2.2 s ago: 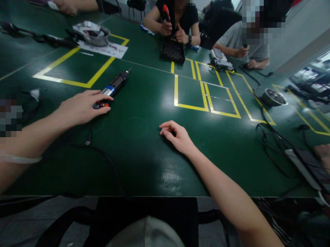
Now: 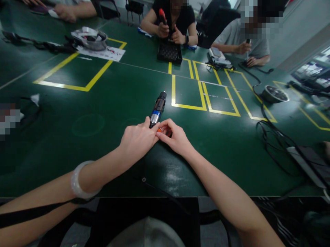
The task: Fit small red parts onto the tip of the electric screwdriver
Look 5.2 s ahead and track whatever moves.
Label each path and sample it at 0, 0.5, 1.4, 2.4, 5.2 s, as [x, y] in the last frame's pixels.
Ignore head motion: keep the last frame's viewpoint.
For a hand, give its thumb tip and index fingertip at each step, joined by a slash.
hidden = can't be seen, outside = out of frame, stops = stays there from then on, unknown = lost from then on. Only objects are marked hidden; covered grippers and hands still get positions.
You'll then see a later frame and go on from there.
left hand: [158, 133]/[160, 124] [160, 136]/[159, 117] stops
right hand: [156, 134]/[158, 130] [161, 132]/[163, 131] [159, 135]/[160, 133] [160, 134]/[158, 135] [163, 131]/[160, 132]

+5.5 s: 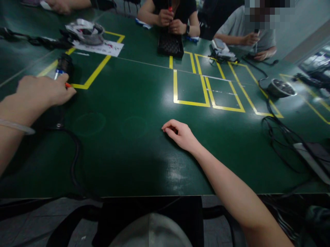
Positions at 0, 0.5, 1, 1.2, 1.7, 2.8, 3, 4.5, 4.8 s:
black and blue electric screwdriver: [61, 71] [111, 97] [159, 113] [159, 114] [158, 114] [159, 114] [159, 114] [139, 102] [105, 87]
left hand: [81, 86]/[65, 81] [122, 114]/[115, 102] [166, 132]/[164, 122] [164, 133]/[162, 123] [164, 139]/[161, 114] [163, 140]/[164, 116] unknown
right hand: [166, 130]/[163, 131] [166, 129]/[163, 130] [165, 129]/[165, 130] [160, 133]/[164, 131] [167, 131]/[169, 127] [163, 136]/[166, 132] [162, 135]/[167, 132] [170, 129]/[166, 126] [169, 129]/[166, 127]

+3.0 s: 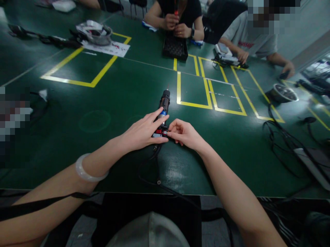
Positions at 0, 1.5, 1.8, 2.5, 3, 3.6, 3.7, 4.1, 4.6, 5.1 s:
black and blue electric screwdriver: [163, 113] [144, 101] [111, 85] [74, 70] [76, 71] [128, 100] [141, 106] [169, 112] [167, 112] [167, 112]
right hand: [165, 134]/[170, 131] [173, 129]/[170, 125] [172, 129]/[169, 127] [171, 129]/[168, 129] [170, 130]/[167, 130] [170, 130]/[167, 130] [170, 130]/[167, 130] [167, 131]/[171, 129] [167, 133]/[170, 128] [166, 135]/[169, 132]

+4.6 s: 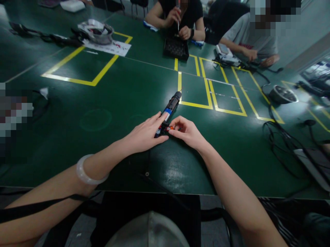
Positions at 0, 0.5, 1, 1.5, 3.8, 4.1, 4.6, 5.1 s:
black and blue electric screwdriver: [168, 111] [168, 111] [168, 111] [168, 111] [86, 68] [84, 67] [87, 70] [126, 96]
left hand: [167, 136]/[166, 113] [167, 136]/[166, 113] [167, 136]/[166, 113] [167, 137]/[166, 114] [106, 86]/[90, 74] [109, 90]/[86, 75] [98, 78]/[86, 77] [136, 110]/[127, 101]

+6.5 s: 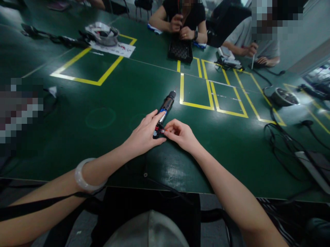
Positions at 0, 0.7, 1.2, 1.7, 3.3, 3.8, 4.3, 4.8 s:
black and blue electric screwdriver: [163, 111] [162, 111] [162, 110] [161, 110] [107, 75] [79, 66] [90, 73] [157, 107]
left hand: [164, 138]/[164, 113] [162, 135]/[157, 111] [162, 135]/[159, 111] [161, 131]/[163, 121] [114, 91]/[110, 82] [95, 82]/[80, 75] [100, 84]/[93, 79] [163, 125]/[160, 115]
right hand: [164, 134]/[166, 131] [158, 132]/[163, 132] [157, 131]/[162, 131] [161, 130]/[161, 130] [168, 128]/[165, 126] stops

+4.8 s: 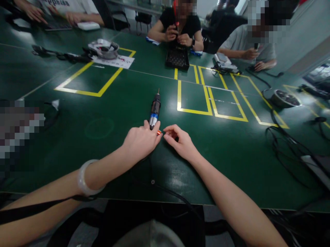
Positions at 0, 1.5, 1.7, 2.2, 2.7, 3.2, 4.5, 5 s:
black and blue electric screwdriver: [154, 115] [162, 119] [163, 119] [163, 120] [163, 120] [163, 120] [162, 119] [153, 113]
left hand: [160, 134]/[158, 123] [167, 146]/[167, 126] [167, 146]/[168, 126] [167, 145]/[168, 126] [168, 144]/[168, 126] [168, 144]/[168, 126] [164, 140]/[165, 130] [154, 133]/[155, 122]
right hand: [164, 137]/[164, 134] [165, 139]/[167, 138] [166, 139]/[168, 138] [165, 139]/[168, 138] [164, 139]/[167, 138] [163, 138]/[169, 138] [169, 133]/[169, 137] [171, 131]/[171, 133]

